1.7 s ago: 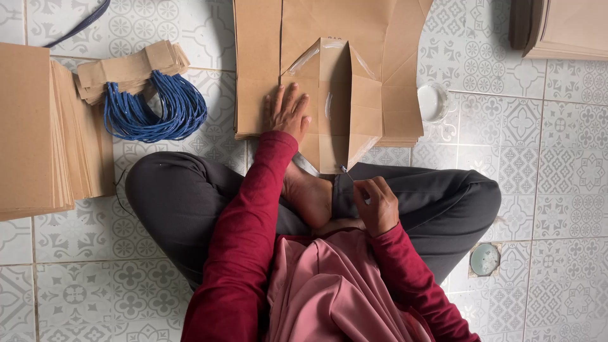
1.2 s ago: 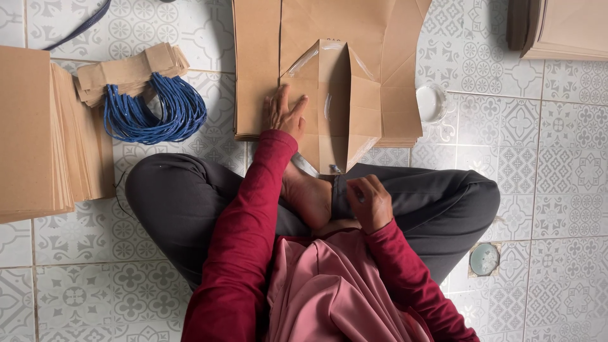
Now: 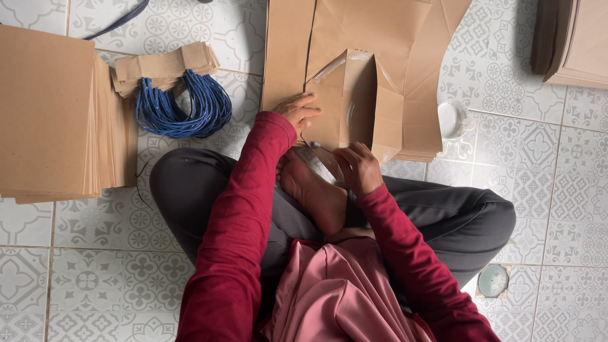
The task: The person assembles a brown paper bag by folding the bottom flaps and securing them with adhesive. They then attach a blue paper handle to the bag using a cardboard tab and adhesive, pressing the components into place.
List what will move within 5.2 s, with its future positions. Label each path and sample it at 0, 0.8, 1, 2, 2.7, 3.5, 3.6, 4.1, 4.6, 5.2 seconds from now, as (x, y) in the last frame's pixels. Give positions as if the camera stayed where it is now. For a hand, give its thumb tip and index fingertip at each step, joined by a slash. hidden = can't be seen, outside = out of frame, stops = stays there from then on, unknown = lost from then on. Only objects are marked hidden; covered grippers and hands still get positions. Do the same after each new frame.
thin glue brush: (329, 151) (338, 160) (339, 165) (344, 168) (368, 143) (462, 132) (469, 137) stops
left hand: (309, 122)/(320, 114) (304, 118)/(320, 115) (304, 118)/(320, 114) (303, 115)/(320, 110) (306, 114)/(322, 109) (313, 92)/(308, 73) (313, 92)/(308, 74) (309, 90)/(306, 71) (312, 89)/(318, 73) (311, 89)/(320, 68)
right hand: (336, 156)/(335, 156) (346, 163)/(345, 163) (348, 171)/(347, 170) (353, 169)/(350, 171) (373, 144)/(370, 139) (469, 123)/(477, 114) (460, 108)/(468, 98) (388, 103)/(395, 84) (386, 101)/(394, 84) (379, 92)/(389, 78)

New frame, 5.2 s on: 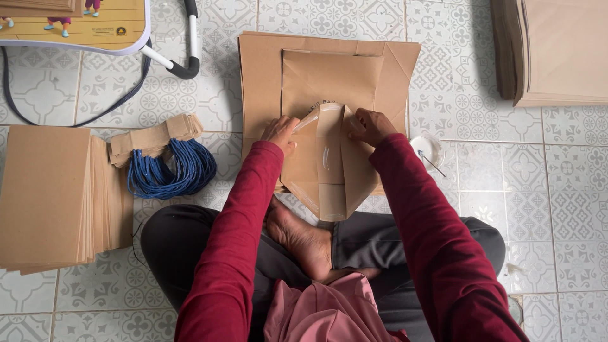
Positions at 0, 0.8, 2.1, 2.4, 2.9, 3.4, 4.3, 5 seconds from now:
left hand: (293, 142)/(298, 124) (292, 141)/(304, 132) (296, 141)/(305, 137) (292, 142)/(306, 135) (285, 148)/(307, 118) (286, 149)/(306, 123) (289, 147)/(305, 142) (289, 154)/(301, 145)
right hand: (353, 136)/(359, 123) (366, 149)/(349, 135) (373, 134)/(372, 131) (372, 134)/(373, 130) (372, 135)/(369, 134) (367, 135)/(369, 133) (374, 142)/(364, 142) (305, 149)/(312, 133)

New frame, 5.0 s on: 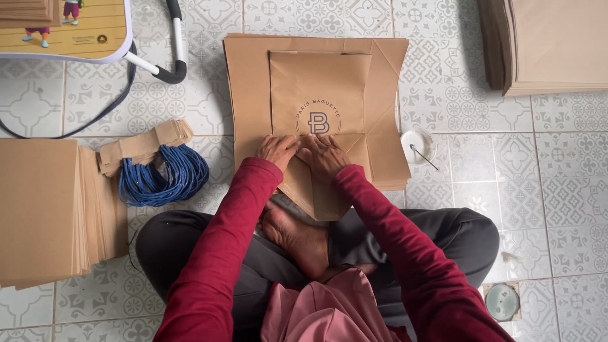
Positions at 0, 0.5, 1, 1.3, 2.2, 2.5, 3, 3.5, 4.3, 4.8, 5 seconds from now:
left hand: (287, 156)/(298, 146) (276, 153)/(294, 147) (279, 154)/(292, 148) (280, 164)/(299, 159) (287, 164)/(306, 162) (286, 165)/(301, 168) (290, 169)/(308, 166) (305, 179)/(302, 170) (284, 203)/(297, 187) (293, 199)/(294, 189) (302, 194)/(293, 186)
right hand: (302, 150)/(308, 134) (354, 136)/(352, 131) (343, 164)/(337, 155) (339, 174)/(334, 160) (300, 159)/(305, 154) (346, 151)/(349, 146) (335, 180)/(329, 170) (343, 187)/(337, 172) (342, 207)/(340, 189) (343, 203)/(349, 192) (340, 193)/(352, 186)

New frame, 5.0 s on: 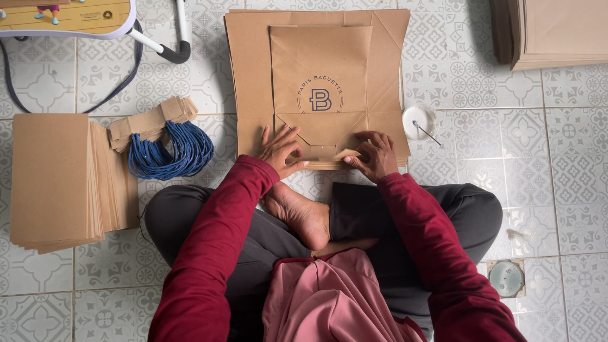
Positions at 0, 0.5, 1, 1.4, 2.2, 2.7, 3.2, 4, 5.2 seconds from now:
left hand: (306, 163)/(298, 155) (307, 154)/(300, 141) (296, 175)/(303, 162) (301, 175)/(305, 163) (292, 175)/(288, 163) (290, 172)/(284, 163) (290, 173)/(285, 166) (295, 161)/(287, 161) (314, 158)/(312, 136)
right hand: (344, 160)/(356, 153) (341, 153)/(353, 137) (347, 175)/(348, 160) (346, 174)/(348, 161) (347, 177)/(350, 162) (348, 178)/(351, 163) (348, 178)/(351, 164) (343, 158)/(351, 147) (320, 151)/(317, 128)

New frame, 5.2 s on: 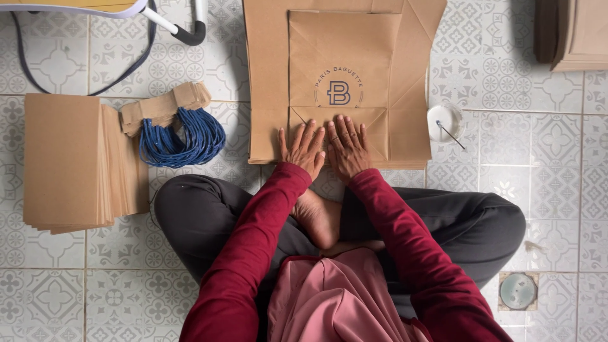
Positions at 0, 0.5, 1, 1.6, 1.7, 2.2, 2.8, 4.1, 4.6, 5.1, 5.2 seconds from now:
left hand: (322, 153)/(322, 129) (301, 171)/(297, 146) (308, 159)/(296, 135) (314, 146)/(312, 127) (317, 146)/(316, 129) (298, 167)/(296, 150) (341, 151)/(337, 125) (349, 140)/(347, 117) (347, 140)/(348, 117) (317, 133)/(324, 111) (315, 131)/(319, 107)
right hand: (329, 146)/(328, 122) (321, 144)/(321, 119) (316, 146)/(322, 119) (316, 147)/(323, 120) (318, 146)/(323, 118) (317, 144)/(323, 118) (346, 145)/(344, 123) (365, 134)/(381, 114) (349, 149)/(354, 127) (378, 170)/(375, 150) (376, 168)/(374, 148)

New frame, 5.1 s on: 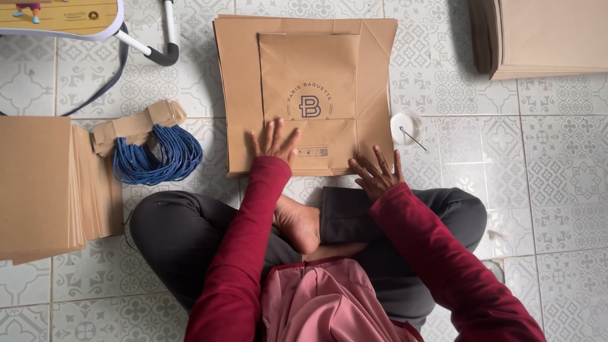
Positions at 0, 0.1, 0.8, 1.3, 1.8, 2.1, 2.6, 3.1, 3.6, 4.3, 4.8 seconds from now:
brown paper bag with logo: (310, 102) (310, 102) (309, 98) (306, 98) (313, 92) (312, 94) (311, 98) (320, 116) (313, 73) (303, 80) (305, 80)
left hand: (294, 149)/(299, 128) (292, 148)/(294, 125) (292, 158)/(294, 138) (275, 177)/(269, 156) (284, 127)/(268, 108) (281, 123)/(265, 105) (269, 128)/(261, 117) (280, 127)/(278, 104) (207, 93)/(224, 81) (276, 117)/(265, 99) (285, 125)/(274, 101)
right hand: (355, 180)/(350, 161) (353, 178)/(349, 159) (307, 144)/(308, 119) (300, 142)/(306, 115) (304, 137)/(308, 114) (301, 138)/(303, 114) (301, 140)/(303, 113) (296, 117)/(283, 75) (374, 32)/(388, 27) (336, 110)/(338, 92) (332, 122)/(338, 100)

